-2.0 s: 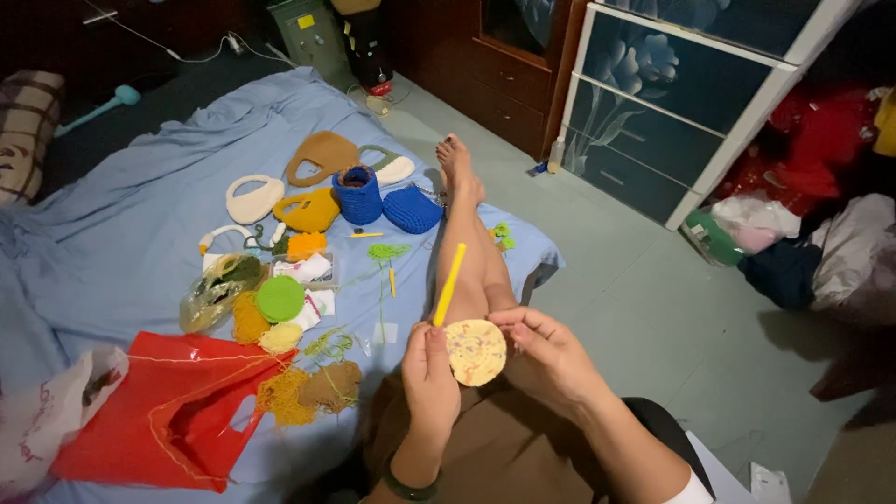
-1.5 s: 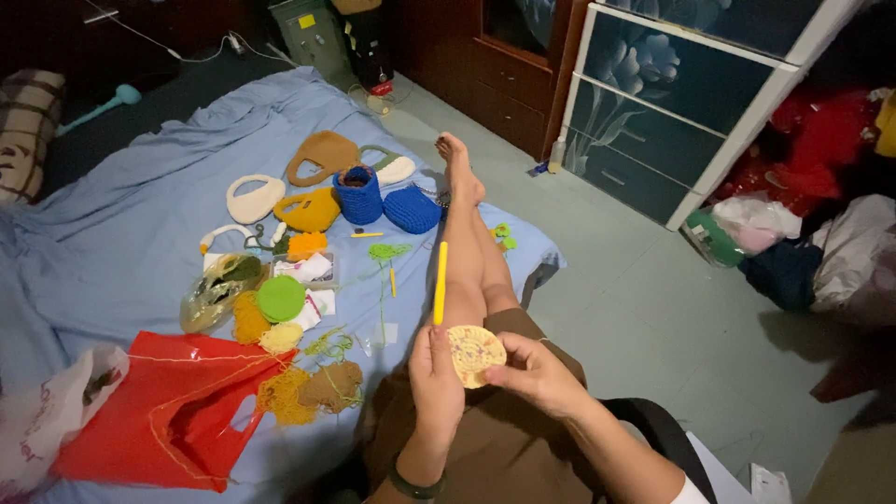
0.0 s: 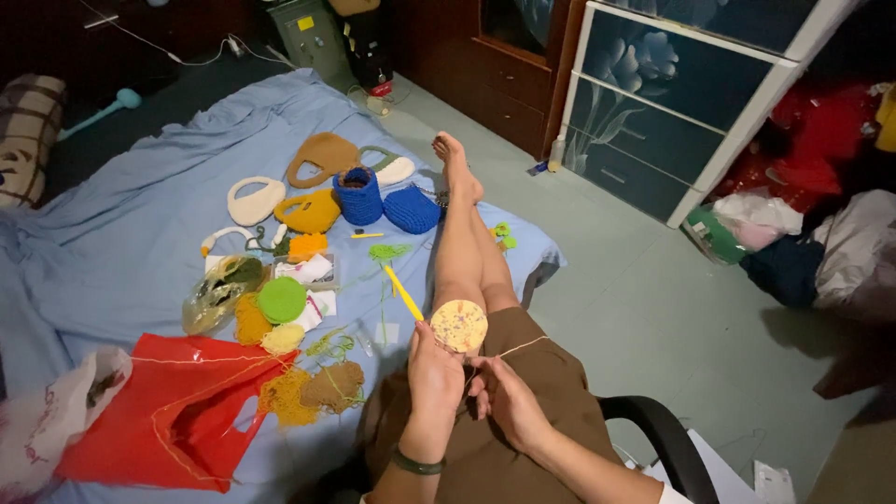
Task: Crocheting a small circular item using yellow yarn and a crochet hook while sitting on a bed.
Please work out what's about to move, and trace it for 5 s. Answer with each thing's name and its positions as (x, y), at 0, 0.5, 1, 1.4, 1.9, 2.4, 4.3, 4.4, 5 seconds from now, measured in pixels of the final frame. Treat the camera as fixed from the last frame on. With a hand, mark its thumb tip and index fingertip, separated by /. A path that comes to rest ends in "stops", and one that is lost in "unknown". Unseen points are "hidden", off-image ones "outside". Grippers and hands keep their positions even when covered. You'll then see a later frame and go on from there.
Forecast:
small pale yellow crocheted circle with trailing yarn: (459, 326) (464, 339) (467, 347) (477, 394) (471, 379) (484, 354) (554, 337) (578, 329) (488, 375)
yellow-handled crochet hook: (405, 295) (407, 294) (415, 293) (488, 357) (514, 345) (555, 353) (587, 324) (613, 321) (517, 354)
left hand: (417, 323)/(430, 309) (419, 324)/(440, 321) (426, 324)/(448, 327) (485, 359)/(466, 375) (471, 370)/(469, 373) (483, 352)/(480, 349) (354, 395)/(362, 402) (172, 396)/(176, 389) (483, 390)/(484, 377)
right hand: (495, 356)/(471, 365) (490, 362)/(468, 367) (496, 358)/(476, 353) (514, 361)/(483, 343) (520, 356)/(506, 336) (529, 360)/(522, 333) (555, 333)/(553, 324) (579, 326)/(587, 320) (489, 368)/(496, 357)

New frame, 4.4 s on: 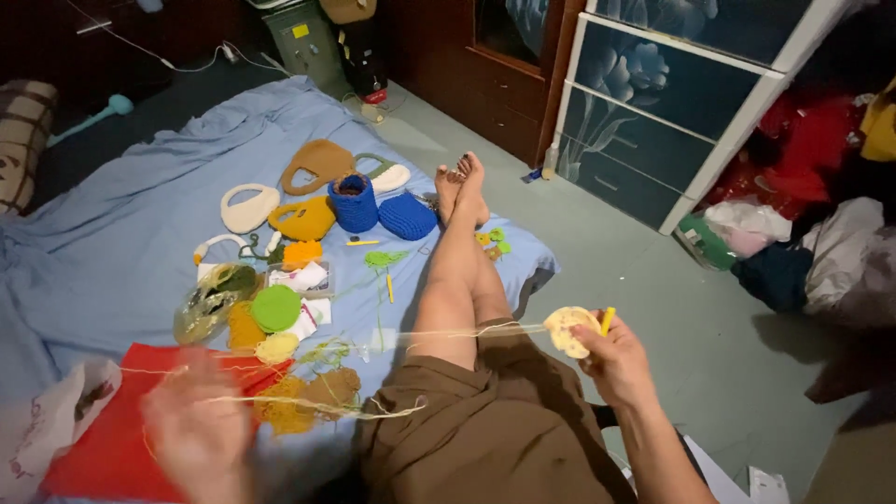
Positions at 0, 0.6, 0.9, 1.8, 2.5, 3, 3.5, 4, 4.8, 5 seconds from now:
small pale yellow crocheted circle with trailing yarn: (571, 332) (483, 378) (541, 339) (508, 350) (483, 384) (513, 377) (515, 384) (505, 387) (468, 416) (469, 410)
yellow-handled crochet hook: (606, 323) (512, 357) (566, 327) (537, 333) (511, 358) (538, 350) (540, 353) (535, 362) (498, 391) (499, 389)
left hand: (165, 402)/(169, 395) (479, 393)/(479, 380) (334, 380)/(331, 385) (377, 368)/(391, 371) (434, 394)/(436, 357) (240, 371)/(256, 377) (146, 398)/(161, 395) (215, 387)/(189, 367) (455, 389)/(457, 404) (458, 394)/(461, 402)
right hand: (572, 328)/(580, 323) (484, 371)/(491, 360) (542, 332)/(543, 340) (509, 345)/(515, 321) (486, 377)/(491, 345) (513, 367)/(511, 335) (516, 373)/(513, 338) (506, 380)/(509, 344) (471, 406)/(477, 393) (471, 403)/(479, 389)

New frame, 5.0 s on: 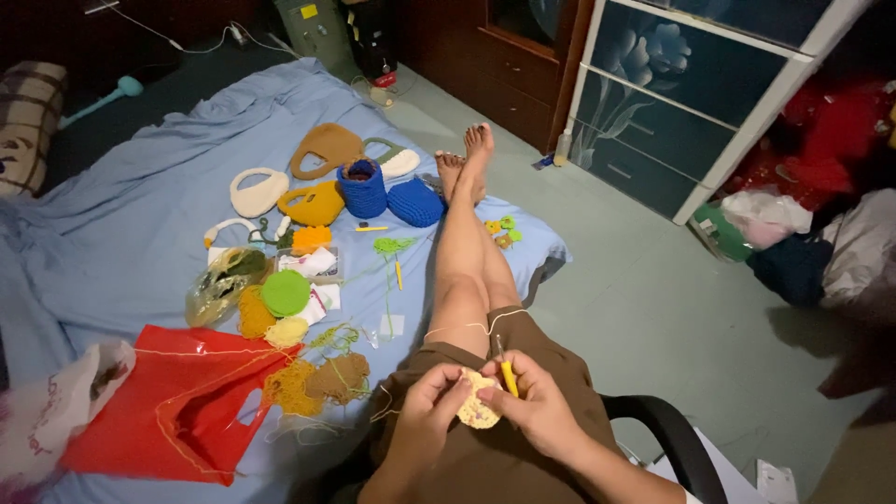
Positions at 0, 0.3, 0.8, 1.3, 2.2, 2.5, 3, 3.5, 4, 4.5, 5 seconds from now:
small pale yellow crocheted circle with trailing yarn: (479, 399) (476, 392) (473, 396) (492, 414) (496, 405) (496, 408) (479, 400) (469, 398) (476, 400) (472, 403) (482, 408)
yellow-handled crochet hook: (510, 378) (509, 373) (511, 373) (518, 369) (525, 366) (524, 375) (511, 372) (505, 387) stops
left hand: (468, 382)/(471, 390) (468, 389)/(464, 369) (463, 389)/(456, 361) (483, 398)/(479, 368) (482, 392)/(478, 364) (484, 395)/(481, 366) (469, 379)/(472, 364) (462, 379)/(470, 362) (467, 384)/(474, 364) (464, 383)/(472, 366) (478, 396)/(470, 358)
right hand: (480, 392)/(489, 378) (481, 384)/(491, 373) (511, 366)/(495, 378) (499, 377)/(507, 395) (506, 371)/(509, 389) (502, 381)/(507, 398) (513, 377)/(490, 375) (503, 393)/(481, 358) stops

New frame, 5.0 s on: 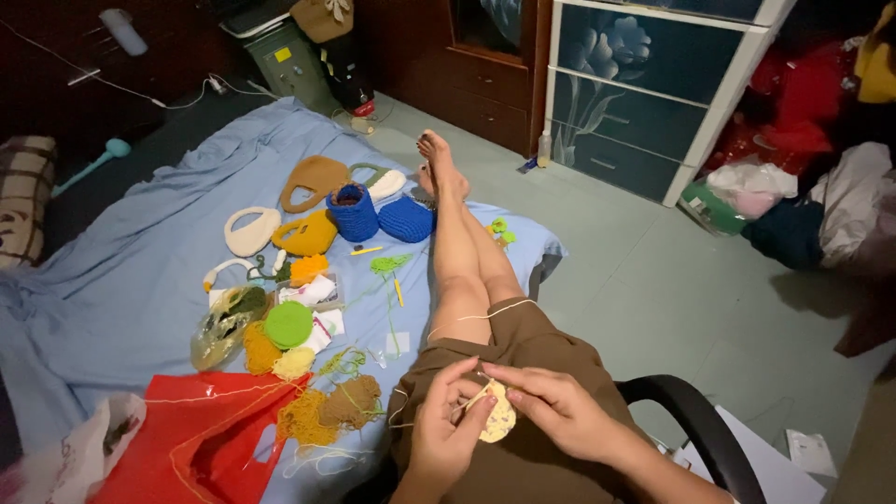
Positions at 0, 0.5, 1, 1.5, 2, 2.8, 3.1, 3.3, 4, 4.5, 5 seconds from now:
small pale yellow crocheted circle with trailing yarn: (494, 412) (490, 411) (491, 390) (476, 416) (474, 398) (471, 406) (460, 402) (465, 405) (462, 408) (454, 412) (459, 417)
left hand: (489, 400)/(476, 364) (477, 413)/(482, 370) (482, 389)/(493, 365) (474, 394)/(476, 362) (466, 393)/(474, 362) (470, 392)/(455, 350) (473, 394)/(473, 359) (480, 398)/(478, 365) (475, 396)/(466, 351) (465, 400)/(467, 356) (471, 404)/(470, 360)
right hand: (513, 395)/(488, 365) (524, 407)/(495, 388) (513, 390)/(490, 366) (522, 403)/(491, 389) (529, 402)/(490, 387) (532, 392)/(488, 380) (527, 403)/(487, 390) (521, 404)/(490, 391) (508, 400)/(495, 388) (518, 400)/(496, 392) (517, 403)/(495, 394)

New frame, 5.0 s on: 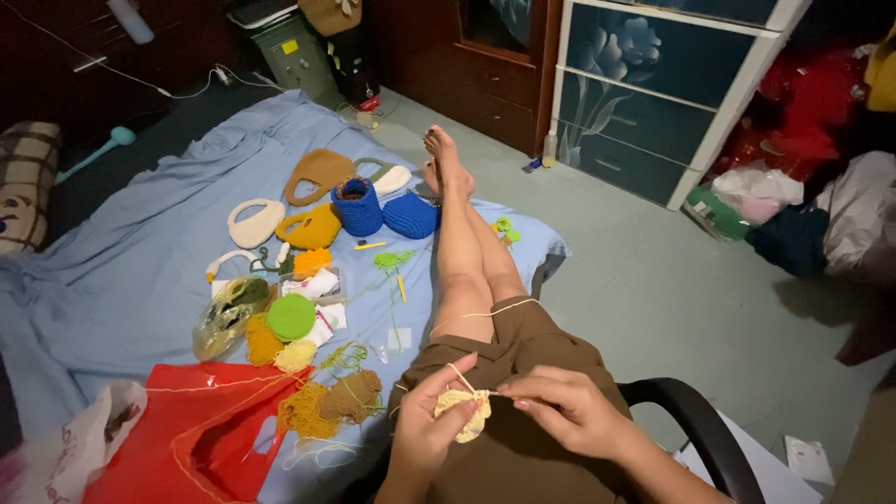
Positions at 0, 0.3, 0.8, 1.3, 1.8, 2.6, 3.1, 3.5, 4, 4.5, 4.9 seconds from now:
small pale yellow crocheted circle with trailing yarn: (463, 414) (459, 414) (467, 418) (468, 413) (459, 419) (488, 406) (483, 425) (473, 423) (476, 417) (470, 409) (476, 379)
left hand: (476, 402)/(475, 358) (469, 402)/(476, 363) (478, 399)/(488, 375) (477, 390)/(469, 349) (468, 398)/(473, 389) (481, 399)/(497, 376) (479, 400)/(482, 363) (474, 399)/(477, 365) (473, 395)/(473, 355) (471, 390)/(468, 354) (476, 385)/(463, 362)
right hand: (522, 402)/(500, 392) (522, 403)/(500, 393) (517, 405)/(485, 390) (518, 396)/(500, 384) (528, 403)/(502, 394) (515, 398)/(488, 384) (528, 406)/(500, 395) (531, 408)/(497, 399) (528, 402)/(497, 388) (532, 402)/(494, 390) (520, 393)/(494, 371)

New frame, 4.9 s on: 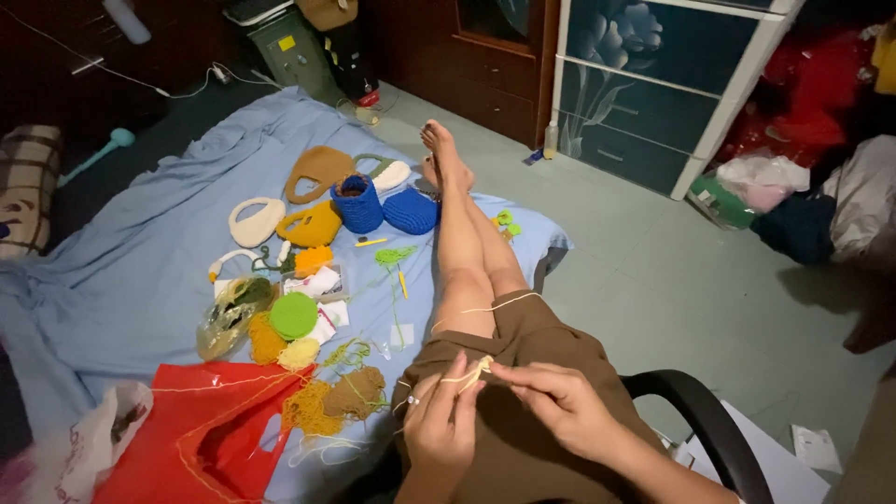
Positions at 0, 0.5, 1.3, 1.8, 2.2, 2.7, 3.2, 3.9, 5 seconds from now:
small pale yellow crocheted circle with trailing yarn: (475, 375) (486, 390) (467, 401) (477, 398) (465, 402) (460, 404) (481, 417) (460, 423) (468, 421)
yellow-handled crochet hook: (510, 379) (508, 385) (517, 396) (507, 386) (511, 387) (519, 395) (509, 402) (509, 396) (511, 406)
left hand: (474, 381)/(462, 359) (482, 386)/(451, 340) (475, 394)/(473, 354) (485, 391)/(472, 348) (472, 392)/(469, 353) (468, 394)/(467, 353) (479, 398)/(486, 364) (472, 404)/(469, 358) (468, 399)/(477, 360)
right hand: (519, 388)/(493, 367) (517, 389)/(495, 374) (521, 398)/(487, 383) (511, 389)/(497, 372) (517, 392)/(503, 382) (523, 396)/(506, 390) (515, 401)/(485, 388) (521, 399)/(499, 390) (529, 403)/(494, 399)

